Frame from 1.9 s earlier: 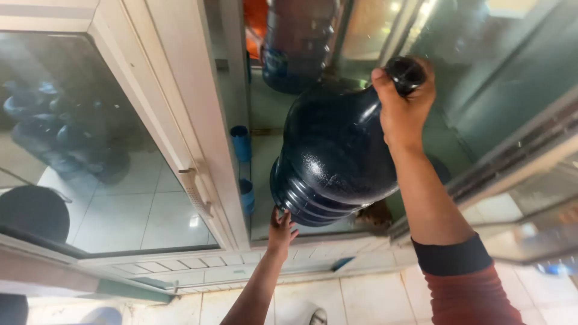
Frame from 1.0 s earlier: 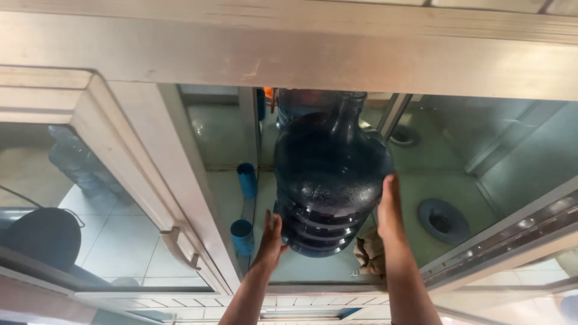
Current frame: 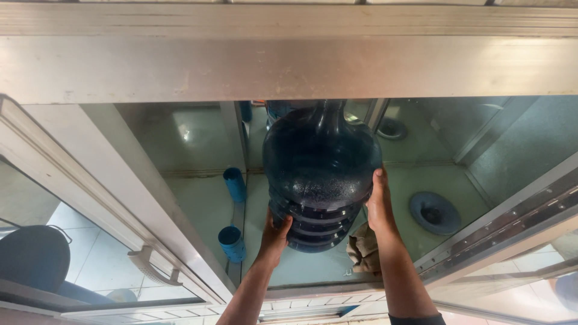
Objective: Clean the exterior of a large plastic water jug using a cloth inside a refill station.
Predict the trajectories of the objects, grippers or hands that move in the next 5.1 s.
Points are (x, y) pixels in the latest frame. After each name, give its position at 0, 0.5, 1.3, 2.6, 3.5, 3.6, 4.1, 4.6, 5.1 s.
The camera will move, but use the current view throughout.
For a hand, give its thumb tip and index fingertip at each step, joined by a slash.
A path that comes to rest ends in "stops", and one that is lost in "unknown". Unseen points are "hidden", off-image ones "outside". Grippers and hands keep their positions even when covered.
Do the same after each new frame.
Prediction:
large blue plastic water jug: (321, 176) (320, 177) (320, 175) (323, 189) (325, 180) (324, 181) (321, 181) (331, 185) (331, 185)
left hand: (294, 207)/(270, 199) (293, 210)/(267, 203) (307, 174)/(263, 152) (298, 181)/(263, 160) (295, 196)/(269, 173) (296, 196)/(270, 170) (286, 210)/(261, 187) (286, 293)/(285, 278) (291, 297)/(288, 279)
right hand: (379, 162)/(379, 155) (377, 169)/(384, 160) (338, 110)/outside (396, 176)/(406, 150) (379, 181)/(363, 175) (378, 181)/(363, 174) (374, 200)/(374, 192) (353, 264)/(368, 244) (356, 273)/(364, 254)

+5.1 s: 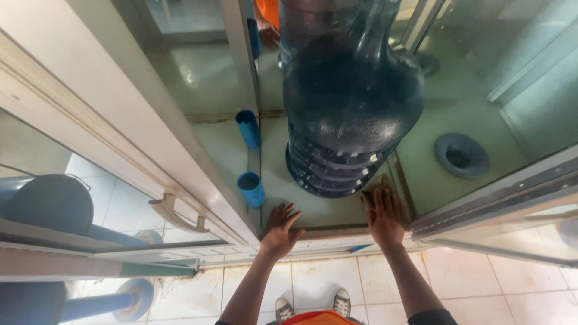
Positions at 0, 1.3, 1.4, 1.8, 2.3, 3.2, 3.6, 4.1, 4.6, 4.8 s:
beige cloth: (381, 191) (287, 197) (287, 196) (316, 219) (315, 212) (270, 196) (340, 219) (375, 196) (356, 210) (350, 227)
small blue plastic tube cup: (251, 189) (251, 189) (256, 198) (259, 178) (270, 152) (270, 159) stops
left hand: (304, 228)/(301, 212) (285, 208)/(245, 208) (279, 199)/(243, 201) (272, 181)/(246, 177) (281, 162)/(257, 152) (291, 229)/(270, 216) (317, 236)/(307, 214) (322, 241)/(312, 216) (326, 241)/(316, 217) (320, 235)/(316, 220)
right hand: (367, 208)/(376, 190) (283, 211)/(277, 192) (284, 215)/(276, 196) (320, 233)/(308, 219) (315, 232)/(305, 213) (269, 215)/(257, 201) (341, 234)/(329, 223) (362, 207)/(364, 184) (363, 230)/(351, 209) (346, 218)/(342, 209)

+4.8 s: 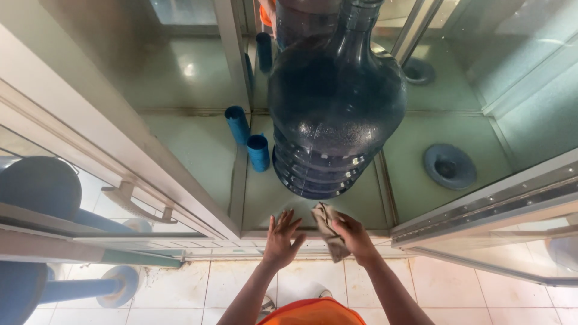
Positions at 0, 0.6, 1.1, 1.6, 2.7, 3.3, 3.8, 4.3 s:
beige cloth: (331, 229) (324, 220) (315, 218) (366, 203) (323, 222) (357, 233) (339, 230) (441, 158)
left hand: (304, 234)/(302, 220) (339, 239)/(334, 215) (333, 233)/(321, 231) (312, 231)/(301, 210) (292, 230)/(287, 211) (334, 216)/(334, 206) (337, 214)/(344, 207) (347, 136)/(337, 102)
right hand: (332, 220)/(329, 210) (334, 220)/(326, 217) (353, 212)/(339, 208) (351, 207)/(371, 208) (341, 225)/(338, 209) (371, 236)/(381, 215) (402, 232)/(353, 226) (457, 183)/(428, 132)

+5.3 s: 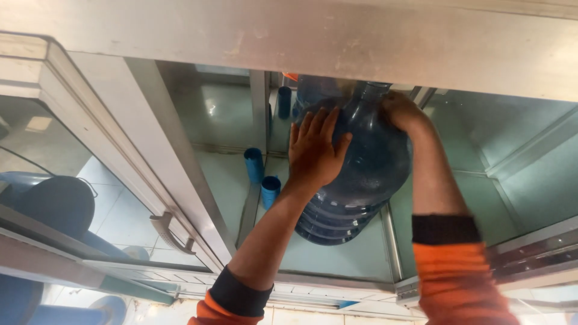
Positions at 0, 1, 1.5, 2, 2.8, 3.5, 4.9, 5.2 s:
beige cloth: (390, 101) (302, 119) (326, 132) (318, 145) (305, 165) (302, 132) (332, 241) (389, 265)
left hand: (349, 134)/(336, 109) (290, 129)/(272, 105) (354, 147)/(336, 119) (347, 77)/(343, 69) (309, 167)/(298, 156) (312, 123)/(299, 113) (337, 249)/(309, 216) (402, 302)/(387, 244)
right hand: (375, 101)/(377, 103) (300, 153)/(308, 127) (382, 148)/(392, 124) (388, 143)/(395, 119) (393, 155)/(400, 129) (389, 157)/(398, 133) (399, 162)/(399, 139) (433, 219)/(422, 188)

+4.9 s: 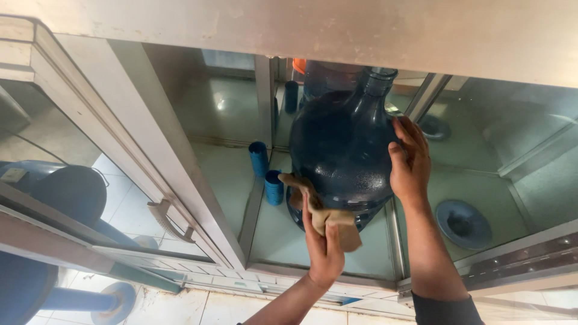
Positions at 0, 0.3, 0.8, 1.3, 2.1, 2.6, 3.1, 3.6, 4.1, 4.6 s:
beige cloth: (325, 217) (377, 237) (419, 182) (420, 161) (318, 189) (349, 219) (425, 176) (393, 198) (361, 219) (317, 201)
left hand: (329, 224)/(305, 194) (387, 269)/(375, 215) (370, 121)/(342, 84) (378, 123)/(344, 90) (383, 124)/(351, 91) (379, 127)/(347, 94) (380, 124)/(350, 92) stops
right hand: (394, 144)/(396, 122) (421, 194)/(413, 165) (434, 179)/(430, 163) (396, 147)/(421, 136) (295, 190)/(296, 183) (350, 223)/(353, 207) (414, 170)/(422, 160) (415, 165)/(419, 158) (354, 225)/(358, 222) (297, 209)/(291, 200)

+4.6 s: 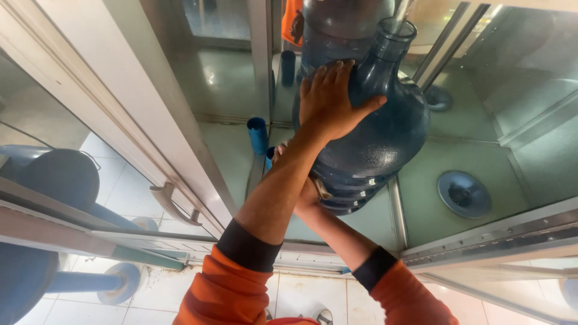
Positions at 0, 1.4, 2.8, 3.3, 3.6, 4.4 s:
beige cloth: (316, 185) (364, 207) (367, 225) (365, 206) (365, 214) (365, 232)
right hand: (295, 193)/(289, 184) (357, 206)/(380, 195) (366, 231)/(356, 227) (372, 207)/(378, 200) (387, 151)/(390, 149) (382, 228)/(371, 221)

